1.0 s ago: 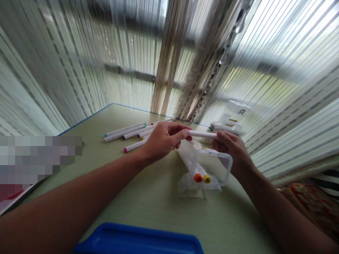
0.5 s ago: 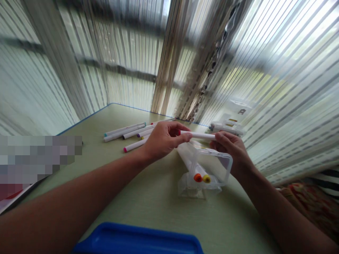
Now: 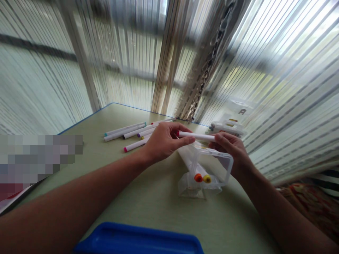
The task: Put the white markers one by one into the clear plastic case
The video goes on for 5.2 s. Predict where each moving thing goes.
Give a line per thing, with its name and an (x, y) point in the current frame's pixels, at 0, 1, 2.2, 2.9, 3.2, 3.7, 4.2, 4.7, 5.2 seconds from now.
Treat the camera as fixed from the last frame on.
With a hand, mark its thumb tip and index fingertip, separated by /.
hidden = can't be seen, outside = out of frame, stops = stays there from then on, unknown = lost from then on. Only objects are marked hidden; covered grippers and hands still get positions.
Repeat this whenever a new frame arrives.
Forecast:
left hand: (197, 141)/(193, 137) (192, 133)/(194, 129) (184, 128)/(191, 128) (192, 136)/(189, 136) (195, 139)/(190, 138) (192, 134)/(192, 135) (189, 131)/(193, 130) (194, 133)/(193, 129) (207, 143)/(201, 133)
right hand: (214, 135)/(214, 142) (218, 129)/(216, 141) (216, 132)/(216, 135) (216, 133)/(217, 139) (214, 136)/(213, 137) (216, 133)/(215, 137) (218, 131)/(216, 136) (216, 133)/(214, 134) (214, 135)/(212, 135)

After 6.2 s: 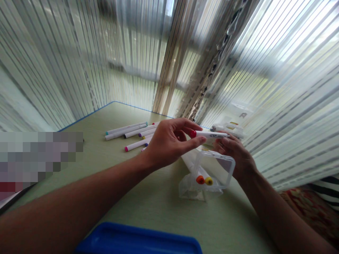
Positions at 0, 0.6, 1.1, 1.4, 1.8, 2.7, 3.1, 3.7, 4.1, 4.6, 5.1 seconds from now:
white marker with red tip and grey cap: (210, 135) (211, 135) (210, 135) (210, 135) (209, 135) (204, 134) stops
left hand: (207, 144)/(203, 133) (208, 145)/(204, 135) (207, 146)/(204, 135) (206, 146)/(204, 136) (204, 143)/(201, 133) (194, 135)/(190, 133) (195, 135)/(189, 134) (197, 137)/(188, 133) (198, 136)/(188, 132) (197, 136)/(188, 134) (195, 136)/(187, 135)

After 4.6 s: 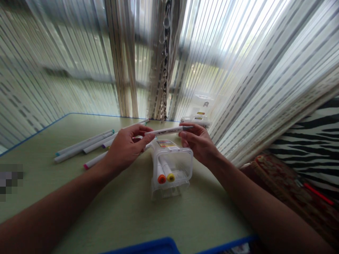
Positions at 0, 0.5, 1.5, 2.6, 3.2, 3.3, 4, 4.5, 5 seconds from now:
left hand: (160, 135)/(154, 134) (158, 136)/(154, 136) (157, 133)/(154, 139) (157, 134)/(154, 141) (156, 133)/(153, 142) (156, 133)/(153, 142) (157, 133)/(154, 141) (157, 134)/(154, 138) (159, 137)/(155, 135)

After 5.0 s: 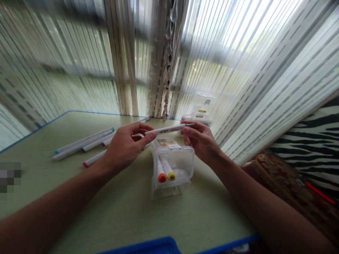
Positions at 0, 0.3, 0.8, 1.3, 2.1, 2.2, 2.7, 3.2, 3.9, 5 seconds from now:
white marker with red tip and grey cap: (169, 129) (169, 128) (171, 128) (171, 123) (209, 152) (216, 156) (219, 189) (186, 175) (176, 167) (170, 162)
left hand: (160, 135)/(155, 133) (159, 133)/(154, 130) (156, 129)/(154, 131) (154, 127)/(154, 120) (159, 135)/(160, 130) (140, 115)/(153, 124) (143, 123)/(150, 132) (147, 130)/(152, 137) (147, 132)/(152, 138) (155, 140)/(155, 142)
right hand: (183, 129)/(182, 124) (183, 129)/(182, 124) (184, 129)/(185, 125) (185, 130)/(188, 121) (225, 167)/(223, 159) (238, 174)/(237, 166) (233, 205)/(233, 204) (185, 192)/(189, 187) (174, 184)/(177, 178) (176, 188)/(174, 178)

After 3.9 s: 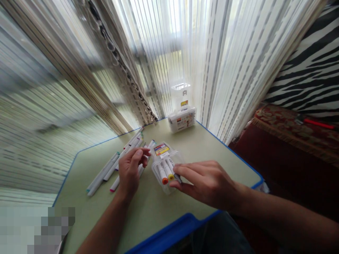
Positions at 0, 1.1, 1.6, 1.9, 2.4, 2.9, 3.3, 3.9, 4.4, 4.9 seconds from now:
white marker with red tip and grey cap: (173, 169) (169, 164) (168, 164) (168, 164) (169, 166) stops
white marker with grey cap: hidden hidden hidden hidden hidden hidden hidden (129, 145) (131, 140) (151, 149)
left hand: (143, 150)/(150, 151) (151, 152)/(154, 152) (151, 152)/(154, 152) (152, 153)/(154, 152) (148, 151)/(152, 150) (125, 146)/(128, 146) (137, 154)/(139, 153) (140, 155)/(140, 156) (129, 143)/(138, 146) (142, 149)/(152, 152)
right hand: (174, 184)/(176, 177) (180, 182)/(176, 175) (181, 178)/(173, 171) (181, 178)/(171, 169) (191, 190)/(176, 182) (161, 124)/(162, 131) (165, 135)/(169, 142) (165, 135)/(170, 142) (163, 130)/(164, 133) (158, 147)/(156, 139)

